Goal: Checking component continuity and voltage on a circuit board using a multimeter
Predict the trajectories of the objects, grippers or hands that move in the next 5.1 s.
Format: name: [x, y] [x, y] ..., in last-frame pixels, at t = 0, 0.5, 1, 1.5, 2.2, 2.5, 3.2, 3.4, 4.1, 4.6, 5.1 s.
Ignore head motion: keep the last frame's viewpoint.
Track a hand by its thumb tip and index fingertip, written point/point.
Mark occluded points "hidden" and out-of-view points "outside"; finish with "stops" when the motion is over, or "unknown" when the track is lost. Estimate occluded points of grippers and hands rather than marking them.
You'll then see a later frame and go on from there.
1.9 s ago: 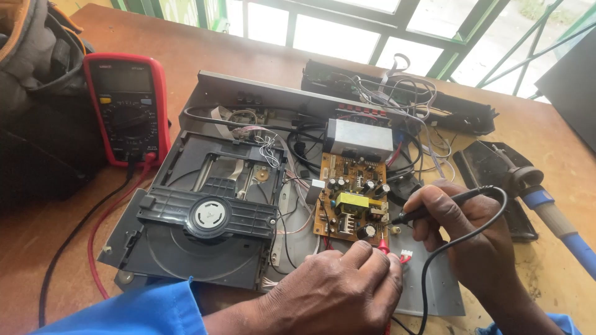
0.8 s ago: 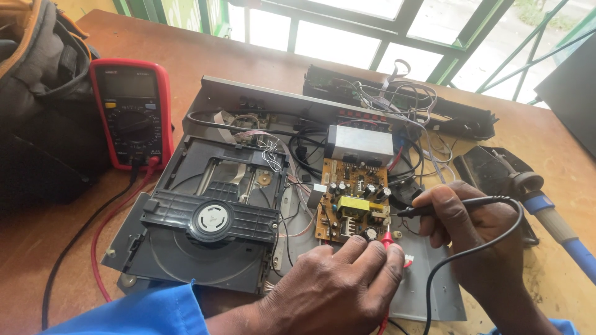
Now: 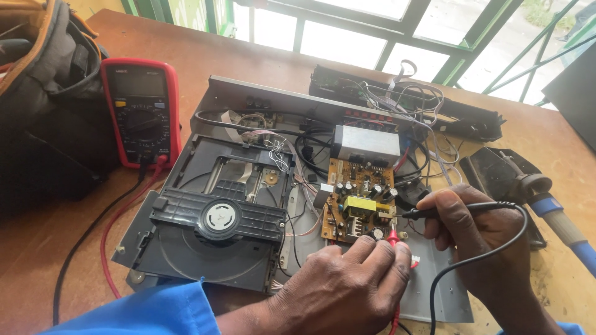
black multimeter probe: [453, 210] [450, 209] [451, 210] [450, 210] [450, 210] [450, 210] [451, 211] [451, 211] [454, 213] [453, 214] [458, 224]
right hand: [443, 190]/[421, 212] [443, 191]/[420, 211] [443, 192]/[420, 213] [442, 191]/[419, 213] [443, 193]/[418, 214] [440, 193]/[417, 213] [443, 193]/[419, 213] [443, 193]/[420, 213] [442, 197]/[420, 216] [443, 197]/[419, 216] [423, 206]/[423, 223]

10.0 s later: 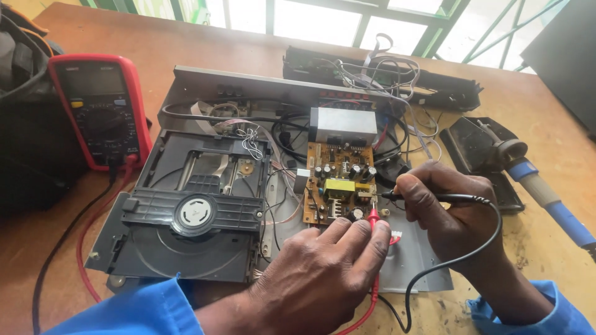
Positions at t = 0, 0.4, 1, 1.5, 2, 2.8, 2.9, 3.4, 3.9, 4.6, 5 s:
black multimeter probe: [438, 197] [438, 198] [438, 198] [437, 198] [437, 198] [439, 196] [440, 196] [440, 197] [436, 184] stops
left hand: [379, 251]/[383, 223] [377, 252]/[381, 224] [382, 252]/[383, 225] [375, 253]/[381, 224] [372, 255]/[382, 223] [381, 261]/[384, 224] [383, 264]/[388, 227] [395, 268]/[388, 231] [388, 254]/[383, 229] [387, 252]/[380, 227] [388, 249]/[384, 226]
right hand: [404, 178]/[404, 202] [403, 177]/[403, 201] [403, 178]/[402, 200] [402, 178]/[402, 202] [404, 179]/[402, 201] [408, 177]/[404, 198] [409, 177]/[404, 198] [408, 177]/[403, 197] [408, 173]/[406, 191] stops

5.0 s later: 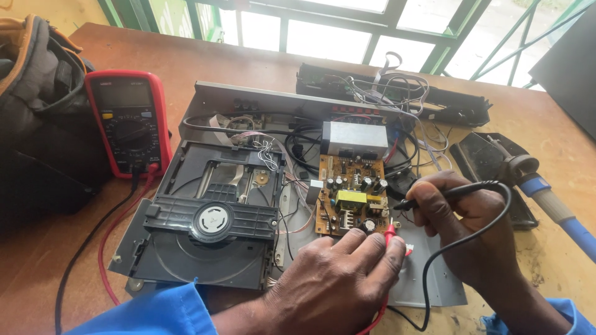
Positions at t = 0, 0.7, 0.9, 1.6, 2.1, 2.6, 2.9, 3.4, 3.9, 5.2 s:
red multimeter probe: [389, 231] [386, 229] [385, 229] [385, 228] [386, 229] [385, 237] [382, 248] [378, 242] stops
black multimeter probe: [447, 195] [445, 193] [444, 193] [442, 197] [441, 197] [445, 195] [455, 205] [440, 208] [441, 206] [432, 198]
left hand: [401, 260]/[396, 238] [400, 255]/[392, 234] [401, 254]/[391, 233] [400, 251]/[390, 231] [402, 255]/[392, 234] [406, 257]/[387, 253] [397, 262]/[381, 264] [395, 262]/[382, 253] stops
right hand: [420, 186]/[413, 204] [421, 185]/[413, 201] [420, 185]/[412, 202] [415, 191]/[408, 206] [414, 190]/[411, 212] [418, 186]/[413, 204] [430, 191]/[417, 211] [411, 199]/[404, 214] [412, 198]/[403, 212] [403, 196]/[395, 219]

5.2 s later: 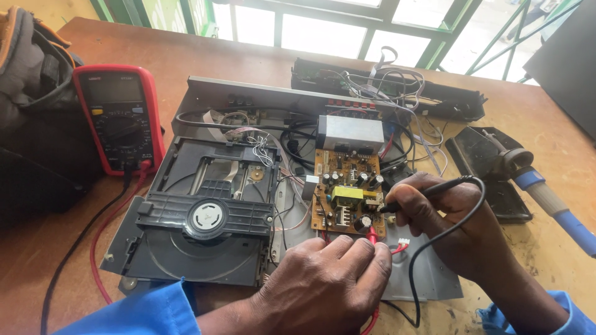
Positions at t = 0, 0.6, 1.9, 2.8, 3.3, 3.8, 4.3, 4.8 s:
right hand: [399, 192]/[391, 214] [399, 195]/[385, 204] [403, 187]/[389, 205] [404, 188]/[392, 207] [404, 185]/[391, 206] [406, 186]/[397, 203] [402, 191]/[394, 205] [403, 189]/[393, 207]

